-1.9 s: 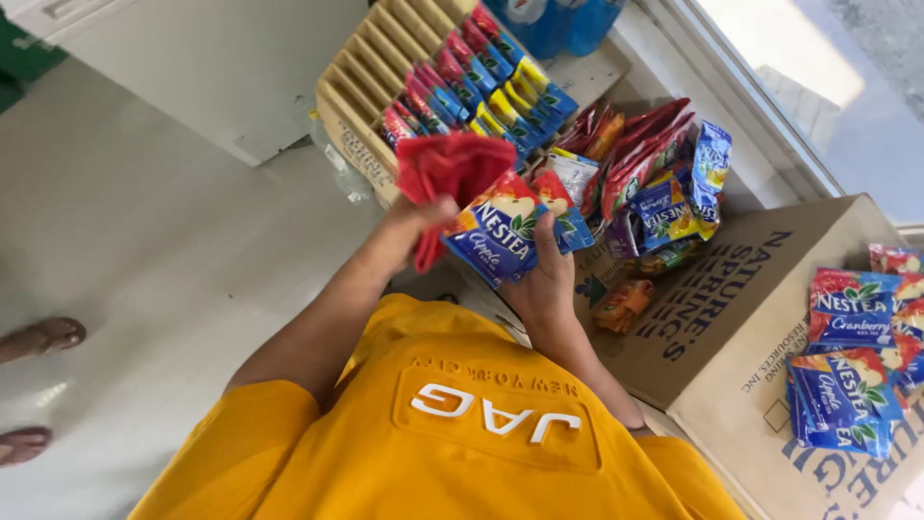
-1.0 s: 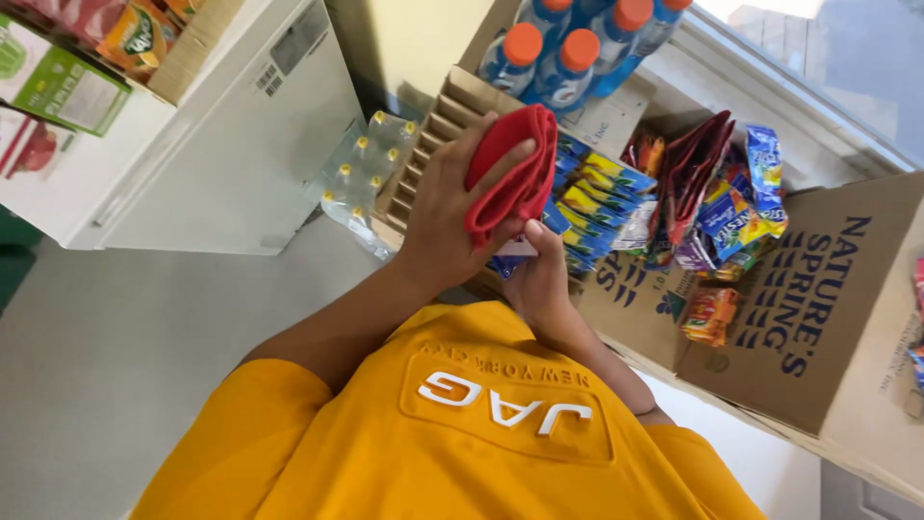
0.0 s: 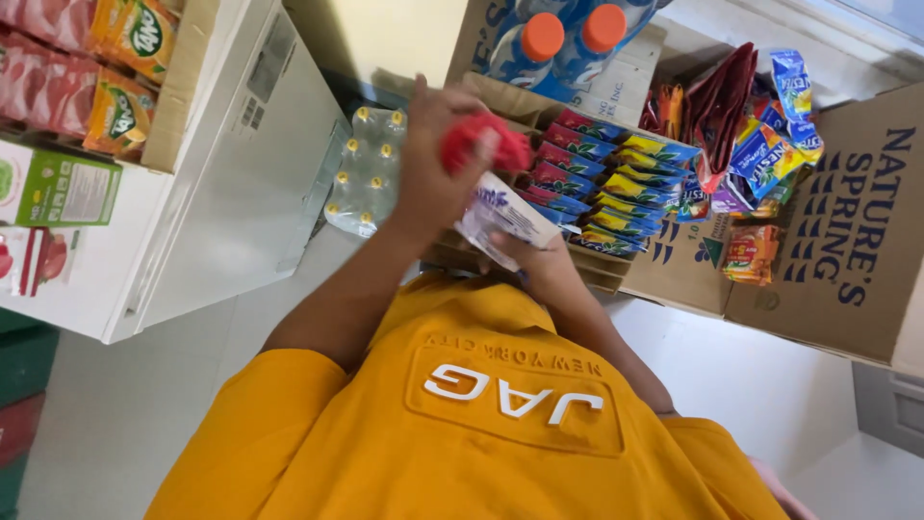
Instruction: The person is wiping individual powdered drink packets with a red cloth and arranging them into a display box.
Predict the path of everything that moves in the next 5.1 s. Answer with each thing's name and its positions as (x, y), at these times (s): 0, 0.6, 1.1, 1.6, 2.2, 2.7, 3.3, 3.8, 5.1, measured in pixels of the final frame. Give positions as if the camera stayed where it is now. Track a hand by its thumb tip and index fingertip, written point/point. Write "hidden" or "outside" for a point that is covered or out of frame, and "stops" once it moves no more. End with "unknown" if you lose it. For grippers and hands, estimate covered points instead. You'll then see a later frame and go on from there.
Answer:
red cloth: (484, 144) (447, 200) (403, 49) (409, 71) (653, 285) (575, 318) (582, 464) (404, 205) (454, 142)
blue Nestea apple packet: (505, 221) (506, 227) (512, 98) (518, 104) (492, 90) stops
blue Nestea apple packet: hidden (545, 248) (558, 231) (561, 234) (604, 176) (583, 383) (631, 310) (487, 120) (493, 100)
left hand: (490, 136)/(484, 116) (492, 184)/(503, 190) (504, 70)/(513, 68) (511, 102)/(529, 80) (663, 364)/(713, 299) (604, 319)/(599, 288) (595, 500)/(614, 458) (412, 216)/(444, 176) (459, 159)/(477, 112)
right hand: (496, 244)/(489, 216) (550, 219)/(503, 236) (574, 213)/(526, 217) (595, 197)/(532, 207) (644, 252)/(609, 232) (660, 374)/(613, 359) (623, 325)/(612, 292) (529, 102)/(539, 96) (513, 113)/(518, 109)

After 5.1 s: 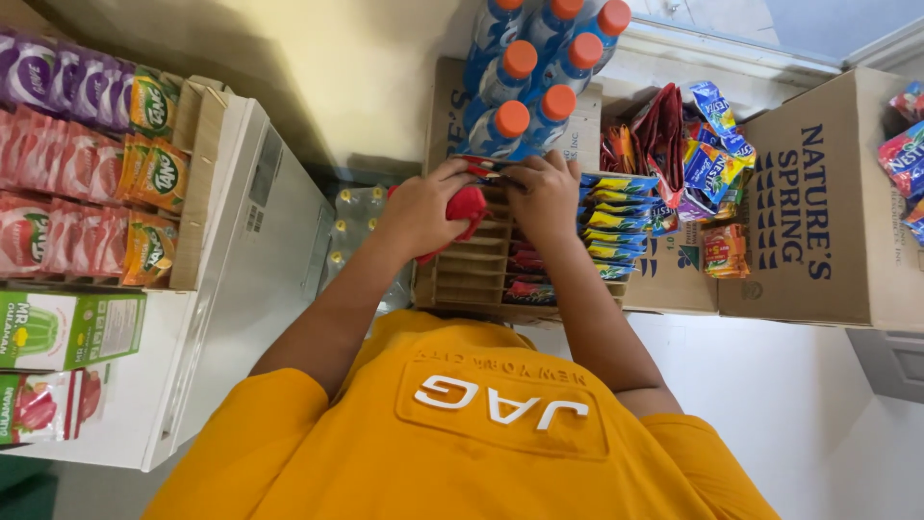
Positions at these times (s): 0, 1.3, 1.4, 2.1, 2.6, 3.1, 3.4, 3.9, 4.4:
red cloth: (459, 211) (443, 217) (443, 215) (455, 190) (454, 193) (462, 196) (406, 152) (398, 138) (421, 182)
left hand: (467, 224)/(473, 182) (449, 229)/(463, 182) (450, 227)/(464, 181) (461, 210)/(472, 170) (456, 212)/(465, 173) (470, 206)/(476, 180) (462, 139)/(444, 151) (482, 150)/(476, 147) (473, 143)/(467, 138)
right hand: (504, 177)/(507, 174) (504, 171)/(500, 167) (505, 169)/(502, 165) (513, 152)/(503, 145) (505, 155)/(515, 146) (516, 181)/(508, 172) (509, 193)/(504, 183) (509, 176)/(489, 166) (507, 169)/(484, 164)

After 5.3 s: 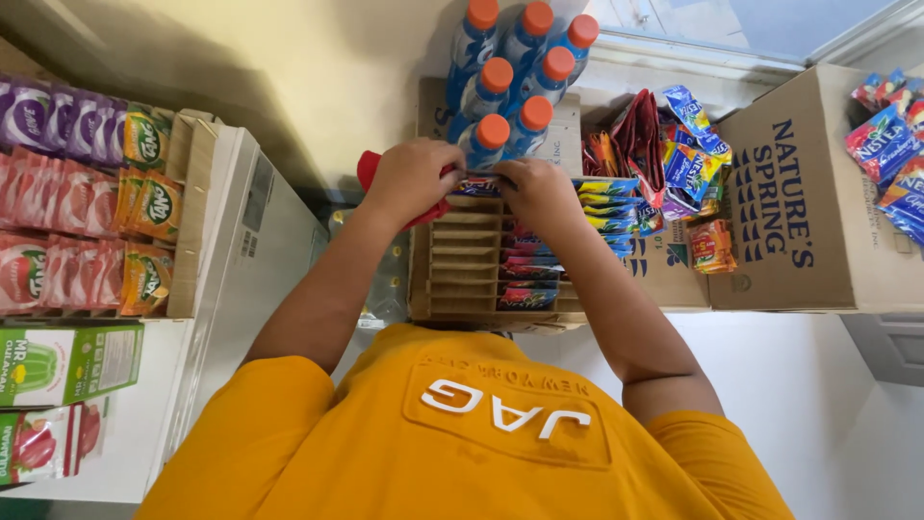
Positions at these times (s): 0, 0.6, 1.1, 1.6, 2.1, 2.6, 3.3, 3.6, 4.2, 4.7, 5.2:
red cloth: (393, 185) (391, 195) (373, 172) (374, 167) (371, 201) (389, 213) (384, 191) (410, 218) (448, 192) (706, 341) (871, 461)
left hand: (463, 173)/(458, 168) (461, 182)/(462, 170) (454, 173)/(461, 163) (460, 171)/(461, 163) (458, 192)/(444, 159) (457, 193)/(441, 169) (460, 185)/(463, 172) (451, 180)/(450, 176) (467, 161)/(465, 147) (742, 281)/(741, 284) (885, 439)/(884, 424)
right hand: (505, 185)/(495, 172) (487, 181)/(486, 174) (475, 195)/(488, 158) (482, 192)/(491, 167) (481, 195)/(491, 172) (495, 198)/(493, 170) (497, 188)/(497, 181) (485, 180)/(486, 178) (511, 221)/(520, 181) (699, 368)/(717, 329) (921, 456)/(905, 446)

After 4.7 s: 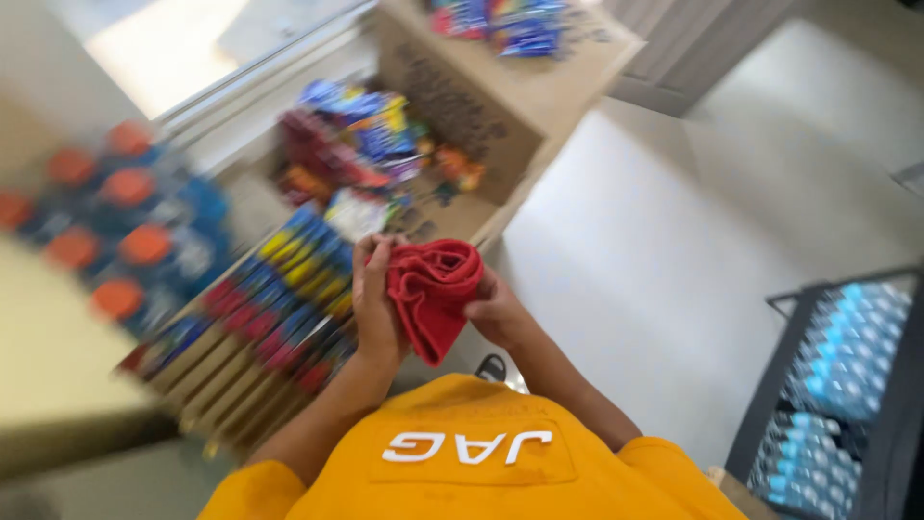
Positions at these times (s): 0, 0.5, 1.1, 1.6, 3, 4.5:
red cloth: (433, 293) (634, 238) (523, 67) (520, 74) (757, 429) outside
blue Nestea apple packet: (525, 29) (525, 29) (525, 29) (518, 11) (677, 486) outside
blue Nestea apple packet: hidden (542, 19) (542, 19) outside (664, 454) outside
left hand: (384, 245)/(391, 244) (623, 218)/(623, 203) (504, 40)/(512, 35) (523, 26)/(498, 6) (739, 372)/(752, 429) outside
right hand: (464, 306)/(454, 261) (651, 207)/(645, 205) (586, 39)/(585, 41) (545, 11)/(556, 1) (696, 453)/(687, 492) outside

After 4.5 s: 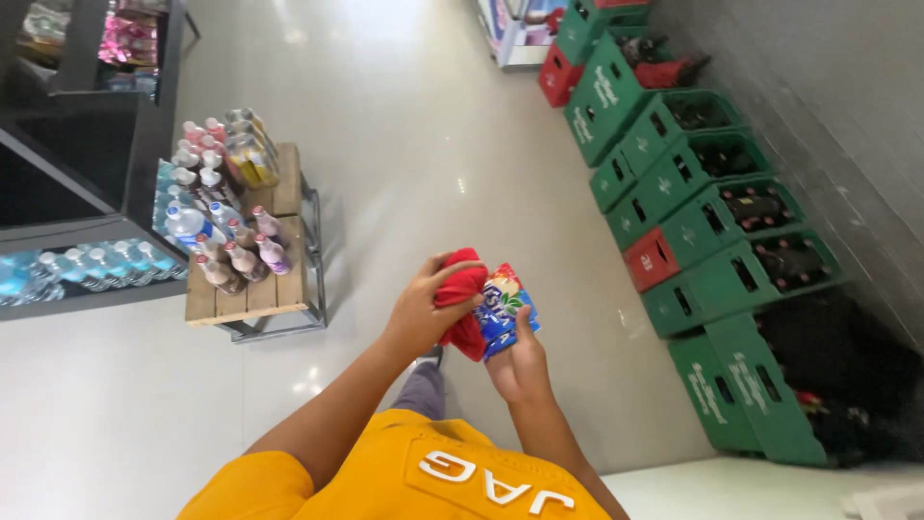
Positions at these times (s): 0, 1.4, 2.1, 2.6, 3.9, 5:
red cloth: (462, 300) (608, 15) outside outside (696, 142) outside
blue Nestea apple packet: (498, 309) (624, 7) outside outside hidden outside
blue Nestea apple packet: (524, 306) (642, 8) outside outside hidden outside
left hand: (480, 303)/(479, 265) (630, 4)/outside outside outside (669, 103)/(670, 114) outside
right hand: (532, 307)/(500, 296) outside/(623, 3) outside outside (579, 199)/(582, 215) outside

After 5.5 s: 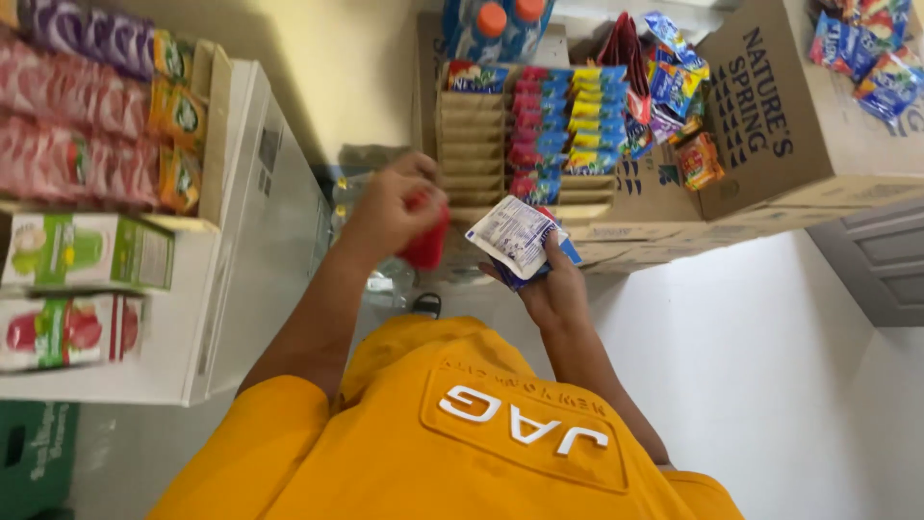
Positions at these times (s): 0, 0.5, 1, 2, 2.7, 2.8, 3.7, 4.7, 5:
red cloth: (424, 231) (415, 118) (439, 103) (513, 38) (535, 87) (544, 114) (524, 51) (433, 121) (392, 122)
blue Nestea apple packet: (511, 237) (512, 105) (485, 60) (465, 47) stops
blue Nestea apple packet: (546, 253) (526, 152) (542, 129) hidden hidden (524, 93) hidden (487, 58) (477, 77)
left hand: (438, 205)/(444, 197) (493, 136)/(500, 110) (457, 68)/(461, 64) (546, 75)/(540, 19) (580, 141)/(557, 124) (559, 155)/(545, 153) (532, 113)/(527, 42) (486, 94)/(466, 62) (452, 90)/(447, 86)
right hand: (557, 229)/(526, 222) (554, 116)/(522, 115) (568, 98)/(534, 110) (530, 76)/(497, 83) (498, 50)/(497, 79) (504, 38)/(507, 74) (550, 37)/(522, 34) (518, 26)/(516, 2) (482, 83)/(487, 60)

